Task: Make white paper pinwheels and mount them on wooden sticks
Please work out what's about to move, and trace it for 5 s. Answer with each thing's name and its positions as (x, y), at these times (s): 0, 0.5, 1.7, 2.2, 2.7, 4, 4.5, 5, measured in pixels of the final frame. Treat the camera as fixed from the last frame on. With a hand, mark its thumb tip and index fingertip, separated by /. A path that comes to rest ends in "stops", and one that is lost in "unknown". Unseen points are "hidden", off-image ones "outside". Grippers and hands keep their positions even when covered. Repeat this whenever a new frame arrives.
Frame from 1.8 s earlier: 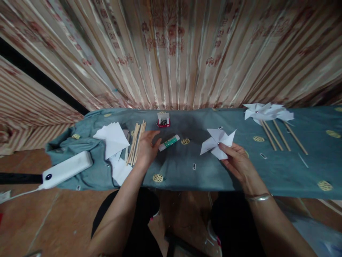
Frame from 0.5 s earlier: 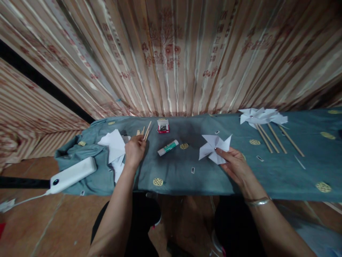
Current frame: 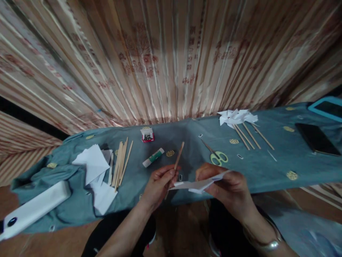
white paper pinwheel: (199, 185) (201, 163) (198, 174) (199, 175) (203, 164) (179, 188) stops
wooden stick: (176, 166) (188, 174) (189, 183) (190, 185) (188, 177) (181, 240) (183, 238) (183, 236)
left hand: (177, 170)/(179, 169) (190, 176)/(190, 180) (192, 186)/(187, 189) (192, 187)/(186, 194) (191, 181)/(186, 189) (188, 222)/(185, 213) (191, 218)/(186, 213) (192, 217)/(186, 213)
right hand: (201, 186)/(200, 183) (206, 169)/(207, 166) (208, 174)/(206, 171) (209, 174)/(207, 173) (204, 164)/(203, 160) (179, 188)/(180, 187) (183, 188)/(184, 184) (181, 190)/(185, 183)

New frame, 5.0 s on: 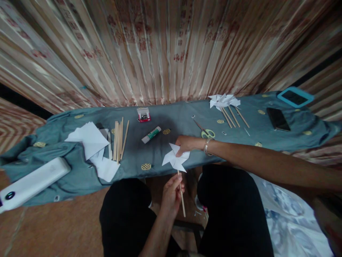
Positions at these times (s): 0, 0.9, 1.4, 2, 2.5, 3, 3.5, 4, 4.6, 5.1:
white paper pinwheel: (176, 157) (176, 157) (175, 157) (175, 157) (177, 155) (177, 133) (177, 112) (178, 111) (189, 115) (187, 114)
wooden stick: (180, 188) (181, 187) (183, 185) (186, 184) (185, 185) (186, 166) (183, 139) (183, 136) (188, 140) (186, 138)
right hand: (176, 159)/(179, 155) (177, 158)/(178, 155) (177, 157)/(178, 155) (176, 159)/(179, 155) (177, 150)/(183, 151) (202, 130)/(196, 136) (183, 155)/(183, 161) (181, 151)/(183, 158) (209, 116)/(204, 114) (204, 120)/(199, 122)

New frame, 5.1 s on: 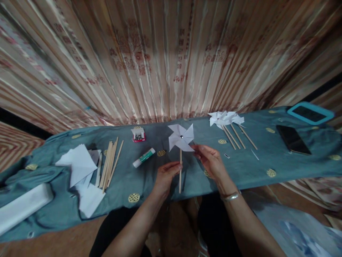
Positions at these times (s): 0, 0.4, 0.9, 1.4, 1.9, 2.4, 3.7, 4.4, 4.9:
white paper pinwheel: (181, 137) (184, 138) (181, 136) (187, 140) (188, 140) (184, 137) stops
right hand: (200, 147)/(195, 148) (205, 143)/(200, 142) (198, 149)/(192, 150) (209, 142)/(206, 140) (207, 142)/(206, 140) (192, 152)/(191, 153) (211, 141)/(209, 138) (205, 144)/(203, 140) (200, 146)/(200, 143)

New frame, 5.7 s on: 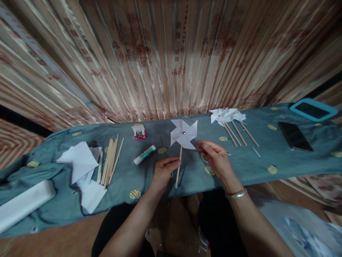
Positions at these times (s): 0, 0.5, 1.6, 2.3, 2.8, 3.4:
white paper pinwheel: (184, 133) (181, 132) (211, 105) (215, 114) (212, 116) (212, 116)
wooden stick: (180, 161) (178, 161) (211, 134) (222, 132) (219, 133) (219, 133)
left hand: (183, 162)/(180, 159) (182, 161)/(179, 159) (177, 156)/(175, 153) (179, 158)/(177, 155) (180, 159)/(178, 156) (180, 160)/(179, 157)
right hand: (202, 144)/(199, 143) (187, 161)/(183, 165) (205, 149)/(210, 157) (219, 142)/(228, 149) (216, 142)/(226, 148) (220, 144)/(222, 142)

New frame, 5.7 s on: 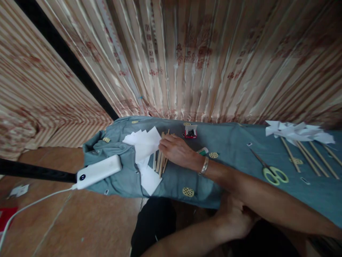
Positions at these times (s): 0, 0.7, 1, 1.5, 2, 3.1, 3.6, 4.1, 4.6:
square white paper sheet: (148, 143) (235, 178) (242, 190) (235, 179) (235, 177) (232, 177) (233, 175) (237, 179) (236, 181)
left hand: (279, 212)/(272, 209) (216, 177)/(215, 158) (216, 188)/(224, 188) (218, 187)/(222, 168) (230, 199)/(239, 189) (232, 204)/(236, 188) (231, 204)/(234, 187) (224, 203)/(229, 188) (207, 206)/(214, 192)
right hand: (160, 148)/(162, 152) (262, 197)/(253, 188) (258, 213)/(256, 198) (241, 178)/(238, 178) (238, 174)/(234, 175) (236, 170)/(235, 173) (235, 176)/(235, 167) (255, 191)/(253, 177) (270, 194)/(256, 181)

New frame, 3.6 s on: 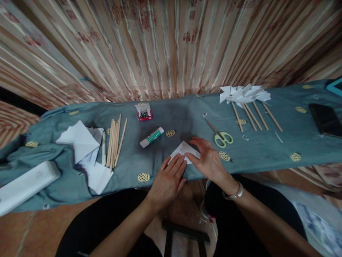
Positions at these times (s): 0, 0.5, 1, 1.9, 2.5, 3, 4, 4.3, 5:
square white paper sheet: (183, 152) (186, 154) (185, 157) (182, 155) (185, 162) (188, 164) (179, 162) (181, 160) (176, 159)
left hand: (185, 178)/(187, 162) (179, 179)/(182, 164) (163, 187)/(168, 172) (172, 167)/(173, 148) (173, 167)/(183, 154) (182, 176)/(186, 174) (173, 172)/(176, 171) (177, 177)/(180, 160) (187, 188)/(185, 166)
right hand: (186, 152)/(188, 143) (204, 161)/(203, 148) (215, 160)/(206, 152) (197, 166)/(197, 167) (194, 162)/(192, 161) (209, 164)/(197, 157) (191, 164)/(189, 161) (188, 157)/(187, 152) (188, 155)/(187, 150)

